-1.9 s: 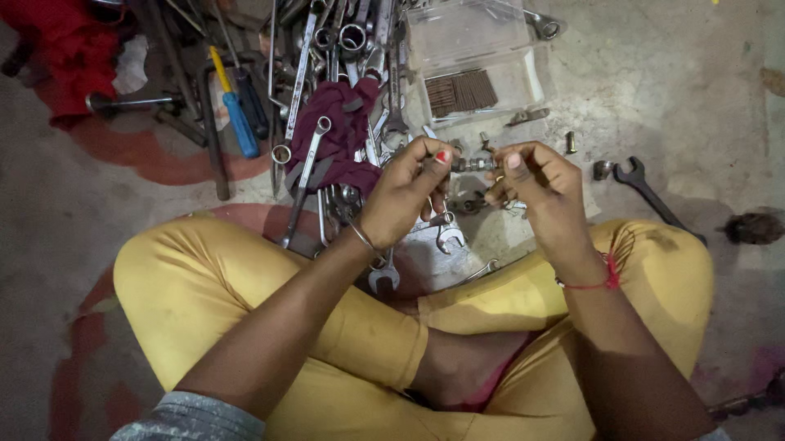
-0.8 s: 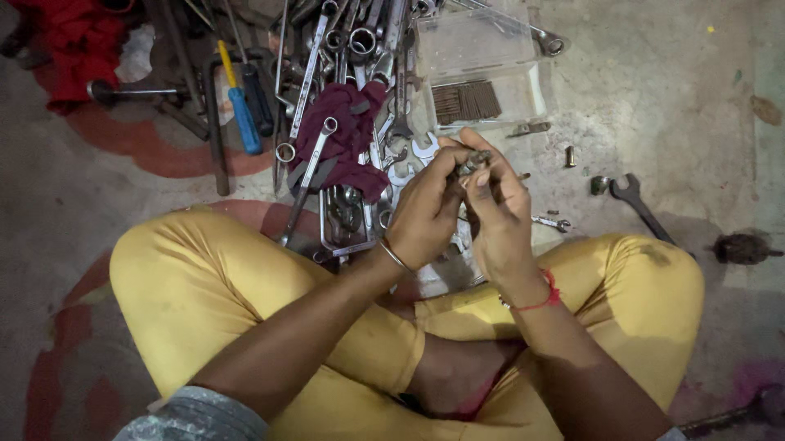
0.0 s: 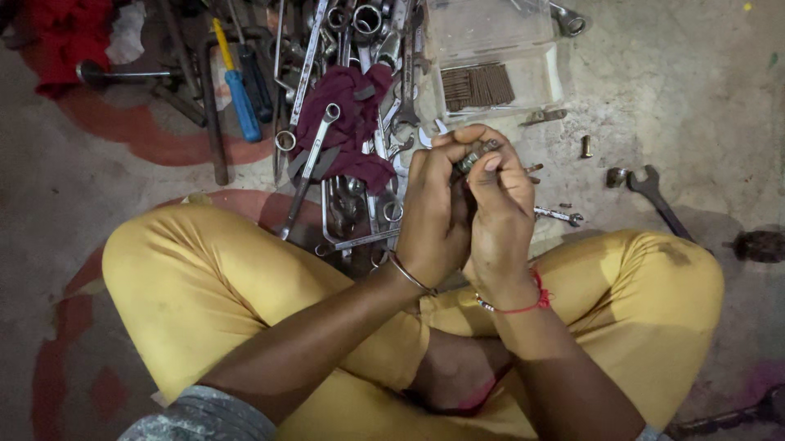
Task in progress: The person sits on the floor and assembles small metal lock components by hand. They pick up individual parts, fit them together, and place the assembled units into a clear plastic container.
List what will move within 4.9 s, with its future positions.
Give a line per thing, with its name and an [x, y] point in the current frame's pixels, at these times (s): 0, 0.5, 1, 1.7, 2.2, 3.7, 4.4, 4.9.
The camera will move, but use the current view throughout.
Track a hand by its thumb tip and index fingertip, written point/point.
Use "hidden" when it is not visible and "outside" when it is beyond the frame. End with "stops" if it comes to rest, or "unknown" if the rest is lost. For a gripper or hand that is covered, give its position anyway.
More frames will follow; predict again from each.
cylindrical threaded metal part: [475, 157] [452, 138] [478, 140] [471, 146] [470, 165] [383, 162] [267, 101] [98, 96]
left hand: [461, 183]/[466, 145] [455, 151]/[463, 132] [427, 120]/[450, 107] [416, 106]/[450, 101] [441, 75]/[459, 111] [392, 127]/[385, 123] [254, 78]/[259, 55] [35, 76]/[65, 48]
right hand: [488, 150]/[462, 136] [501, 143]/[467, 121] [487, 162]/[480, 143] [487, 173]/[504, 146] [479, 179]/[457, 180] [597, 165]/[606, 146] [521, 182]/[517, 165] [419, 110]/[421, 85]

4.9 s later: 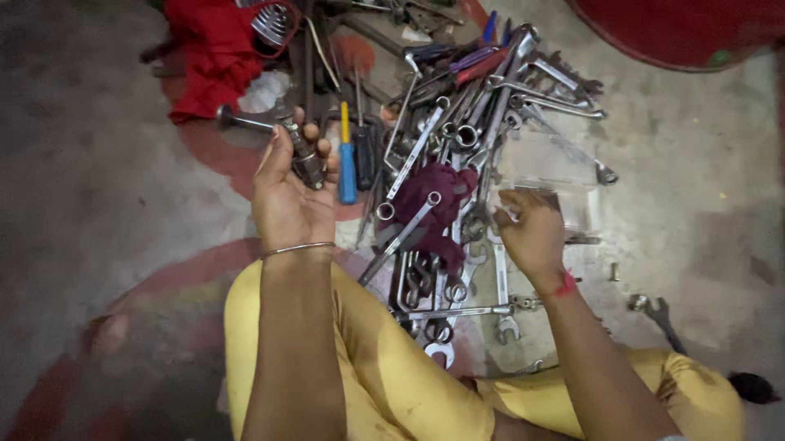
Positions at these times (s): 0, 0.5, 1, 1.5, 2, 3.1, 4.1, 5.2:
cylindrical threaded metal part: [302, 152] [334, 111] [362, 133] [394, 145] [406, 148] [497, 213] [489, 216] [499, 229]
slim offset ring spanner: hidden hidden hidden hidden hidden [564, 241] [637, 247] [562, 255]
left hand: [274, 130]/[293, 115] [322, 93]/[328, 76] [360, 121]/[362, 111] [406, 148]/[407, 133] [414, 155]/[416, 143] [514, 224]/[525, 209] [505, 222]/[508, 219] [513, 246]/[522, 230]
right hand: [497, 212]/[501, 195] [561, 172]/[570, 152] [580, 180]/[578, 188] [556, 112]/[563, 116] [560, 110]/[568, 113] [570, 253]/[562, 243] [646, 235]/[615, 245] [563, 259]/[556, 267]

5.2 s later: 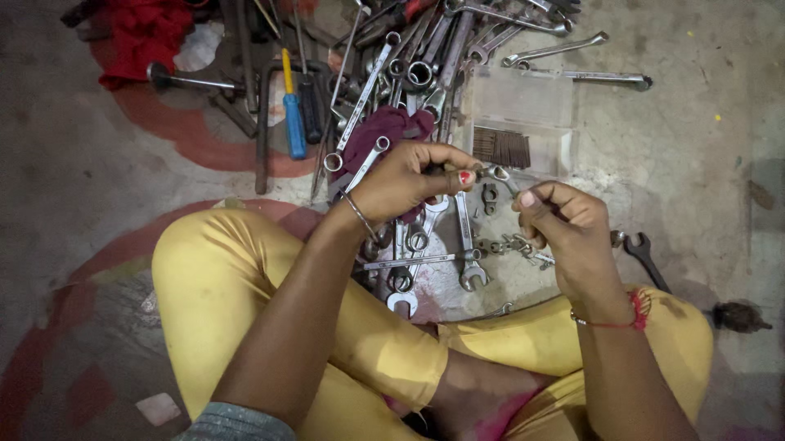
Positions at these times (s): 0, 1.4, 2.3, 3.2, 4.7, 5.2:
cylindrical threaded metal part: [456, 170] [422, 137] [305, 106] [215, 103] [213, 82] [222, 74]
slim offset ring spanner: [515, 191] [489, 193] [492, 206] [457, 262] stops
left hand: [471, 187]/[482, 170] [443, 138]/[443, 122] [295, 71]/[305, 74] [177, 66]/[192, 59] [180, 51]/[192, 49] [190, 46]/[203, 44]
right hand: [524, 197]/[517, 207] [500, 182]/[477, 206] [482, 186]/[480, 178] [425, 196]/[420, 153] [366, 131]/[364, 121] [339, 125]/[334, 94]

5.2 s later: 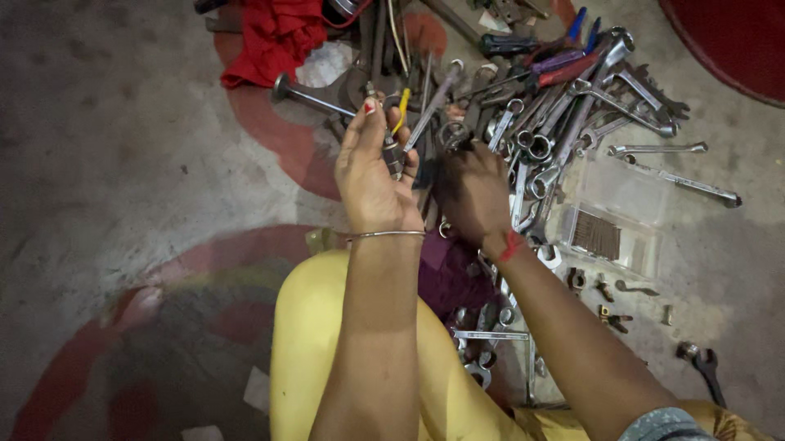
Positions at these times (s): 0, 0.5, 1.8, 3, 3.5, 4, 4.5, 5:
cylindrical threaded metal part: [386, 137] [392, 138] [408, 123] [636, 285] [628, 314] [632, 316] [647, 326] [646, 327]
short ring spanner: hidden hidden hidden [701, 347] [704, 320] [699, 324] [722, 330] [709, 330]
left hand: [371, 107]/[376, 104] [378, 108]/[383, 103] [398, 104]/[407, 100] [640, 301]/[666, 283] [634, 334]/[650, 323] [633, 338]/[658, 323] [649, 342]/[668, 330] [647, 344]/[671, 333]
right hand: [447, 189]/[451, 160] [453, 176]/[454, 145] [468, 149]/[456, 138] [696, 337]/[688, 300] [746, 319]/[750, 304] [740, 322]/[751, 311] [773, 328]/[779, 320] [751, 326]/[763, 318]

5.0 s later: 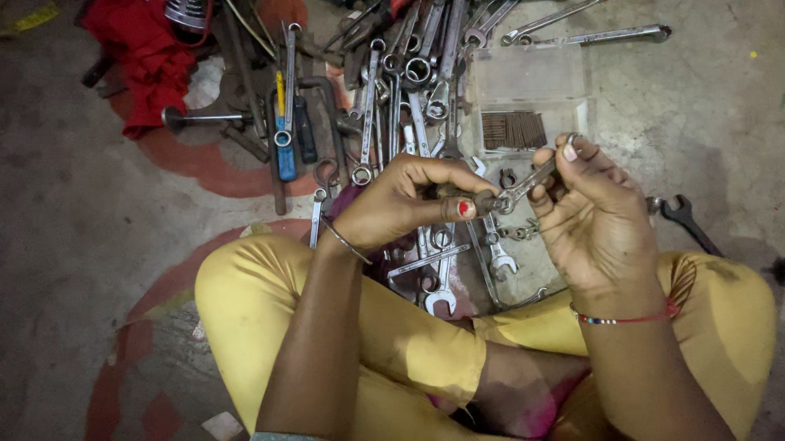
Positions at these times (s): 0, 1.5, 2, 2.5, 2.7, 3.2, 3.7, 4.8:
cylindrical threaded metal part: [469, 198] [422, 133] [433, 128] [475, 203] [469, 206] [471, 197] [465, 183] [495, 207]
short ring spanner: [536, 176] [471, 155] [457, 132] [519, 166] [559, 155] [528, 167] [517, 172] [507, 184]
left hand: [472, 213]/[493, 194] [439, 135]/[440, 113] [425, 149]/[431, 102] [500, 219]/[485, 199] [493, 217]/[487, 199] [494, 211]/[481, 194] [492, 193]/[470, 176] [512, 219]/[478, 211]
right hand: [570, 156]/[573, 144] [481, 203]/[494, 182] [447, 172]/[444, 148] [499, 162]/[519, 153] [571, 118]/[562, 103] [543, 126]/[547, 120] [540, 143]/[554, 151] [487, 107]/[482, 101]

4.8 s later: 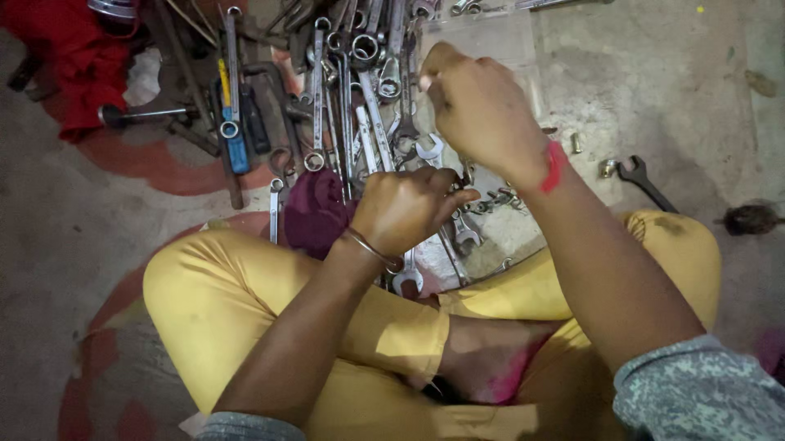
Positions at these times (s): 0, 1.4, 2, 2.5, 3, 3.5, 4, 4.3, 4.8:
cylindrical threaded metal part: [454, 186] [407, 126] hidden hidden hidden [349, 146] [399, 162] [431, 157] [513, 161]
short ring spanner: [464, 162] [447, 147] [451, 152] [454, 155] [416, 182] hidden hidden hidden hidden
left hand: [471, 197]/[438, 192] [407, 127]/[402, 130] [406, 143]/[395, 155] [438, 161]/[425, 188] [390, 118]/[388, 147] [342, 107]/[357, 125] [386, 148]/[402, 127] [421, 154]/[426, 130] [470, 180]/[485, 153]
right hand: [436, 83]/[431, 77] [461, 164]/[466, 174] [417, 149]/[411, 132] [437, 125]/[436, 125] [422, 179]/[407, 180] [428, 203]/[423, 181] [420, 173]/[404, 158] [443, 180]/[433, 175] [536, 176]/[539, 144]

